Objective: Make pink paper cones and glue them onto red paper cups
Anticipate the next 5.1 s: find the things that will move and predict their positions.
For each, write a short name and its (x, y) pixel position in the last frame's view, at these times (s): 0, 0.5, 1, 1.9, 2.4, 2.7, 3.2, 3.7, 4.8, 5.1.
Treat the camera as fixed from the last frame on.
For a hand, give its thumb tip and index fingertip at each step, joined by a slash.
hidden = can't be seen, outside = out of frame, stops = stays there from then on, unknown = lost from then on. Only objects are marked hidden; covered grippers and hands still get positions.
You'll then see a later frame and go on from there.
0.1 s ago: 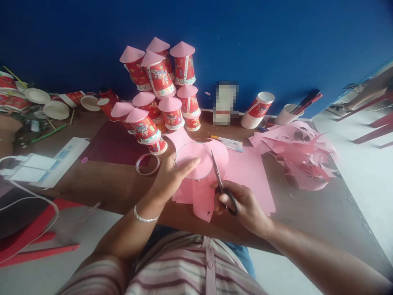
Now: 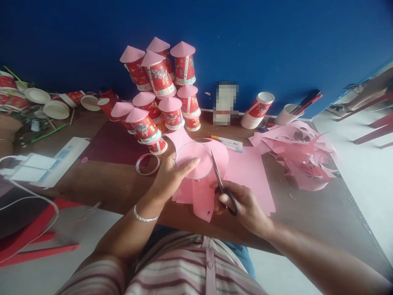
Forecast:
pink paper offcut: (220, 159) (220, 159) (221, 162) (220, 161) (220, 162) (222, 162) (221, 163) (221, 166) stops
right hand: (219, 194)/(209, 192) (219, 193)/(211, 193) (217, 194)/(209, 192) (217, 193)/(208, 192) (216, 193)/(209, 194) (216, 193)/(218, 201) (215, 193)/(217, 202) (214, 194)/(211, 196) stops

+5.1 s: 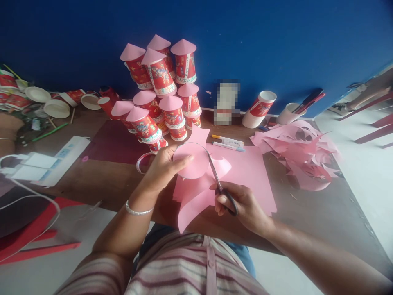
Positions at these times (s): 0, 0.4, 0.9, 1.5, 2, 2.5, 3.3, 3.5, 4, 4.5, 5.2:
left hand: (195, 157)/(197, 150) (194, 161)/(196, 152) (195, 160)/(196, 153) (197, 162)/(193, 160) (198, 163)/(195, 159) (197, 162)/(191, 161) (196, 151)/(195, 150) (197, 151)/(194, 151) (198, 153)/(193, 156) (197, 153)/(192, 156) (197, 157)/(195, 159)

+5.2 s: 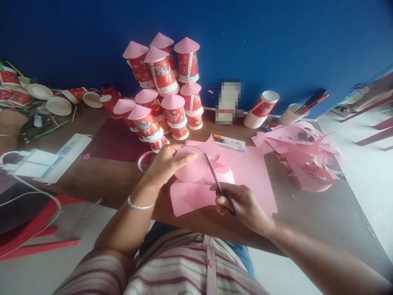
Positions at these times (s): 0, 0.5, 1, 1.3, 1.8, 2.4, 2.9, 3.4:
left hand: (199, 156)/(196, 158) (199, 155)/(196, 159) (199, 156)/(195, 159) (200, 156)/(195, 160) (199, 157)/(195, 160) (200, 159)/(184, 164) (201, 158)/(187, 163) (201, 158)/(191, 162)

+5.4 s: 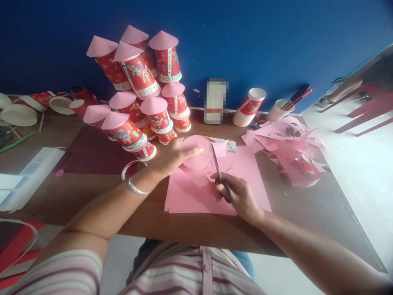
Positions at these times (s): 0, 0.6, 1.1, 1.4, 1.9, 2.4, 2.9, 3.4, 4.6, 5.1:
left hand: (206, 148)/(202, 150) (204, 150)/(199, 151) (204, 153)/(201, 151) (201, 154)/(195, 154) (202, 153)/(202, 146) (201, 154)/(198, 149) (202, 151)/(200, 144) (201, 155)/(199, 149) (204, 153)/(203, 145) (202, 157)/(198, 153)

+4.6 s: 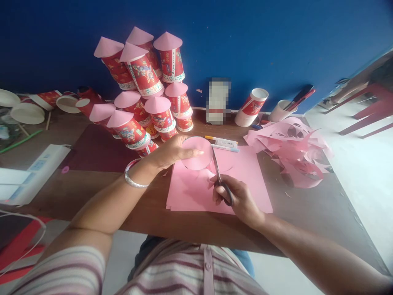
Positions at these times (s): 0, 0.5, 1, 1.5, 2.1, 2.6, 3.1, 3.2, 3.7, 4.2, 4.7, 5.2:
black-handled scissors: (220, 180) (220, 181) (219, 181) (220, 180) (213, 187) (215, 191) (222, 194) (222, 194) (222, 194) (222, 194) (222, 194) (222, 181)
pink paper circle: (196, 153) (196, 155) (196, 155) (192, 149) (171, 130) (177, 138) (173, 135) (171, 134) (167, 134) (182, 152) (191, 167) (194, 159)
pink paper offcut: (222, 166) (222, 166) (221, 166) (206, 162) (206, 162) (206, 162) (206, 162) (206, 162) (209, 142) (230, 144) (239, 142) (223, 154)
left hand: (207, 151)/(205, 144) (204, 155)/(200, 152) (203, 155)/(198, 154) (202, 147)/(200, 138) (177, 123)/(176, 119) (183, 134)/(182, 130) (180, 129)/(176, 127) (178, 127)/(175, 126) (174, 128)/(171, 124) (190, 149)/(189, 145) (195, 166)/(189, 167) (197, 156)/(194, 157)
right hand: (217, 183)/(211, 186) (215, 184)/(211, 185) (216, 184)/(211, 185) (214, 184)/(217, 179) (226, 189)/(219, 181) (232, 184)/(223, 187) (211, 149)/(210, 135) (205, 144)/(205, 127) (220, 133)/(215, 133) (268, 149)/(262, 154) (277, 145)/(267, 143) (229, 182)/(220, 183)

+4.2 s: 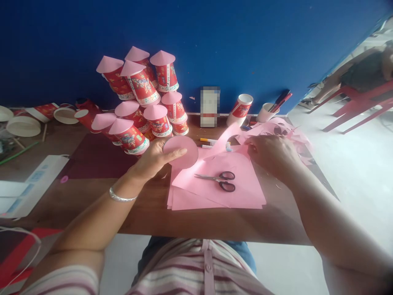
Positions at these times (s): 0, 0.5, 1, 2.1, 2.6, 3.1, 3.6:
black-handled scissors: (218, 179) (218, 179) (218, 177) hidden hidden hidden (225, 173)
pink paper circle: (181, 152) (189, 167) (192, 159) (196, 162) (199, 162) (189, 151) (201, 152)
pink paper offcut: (222, 143) (230, 142) (217, 153) hidden (241, 178) (250, 162) (250, 162)
left hand: (187, 149)/(186, 147) (193, 166)/(187, 168) (194, 157)/(191, 158) (200, 166)/(196, 168) (201, 161)/(199, 163) (195, 150)/(192, 150) (204, 148)/(204, 149)
right hand: (257, 146)/(252, 151) (263, 142)/(255, 141) (225, 179)/(217, 182) unknown

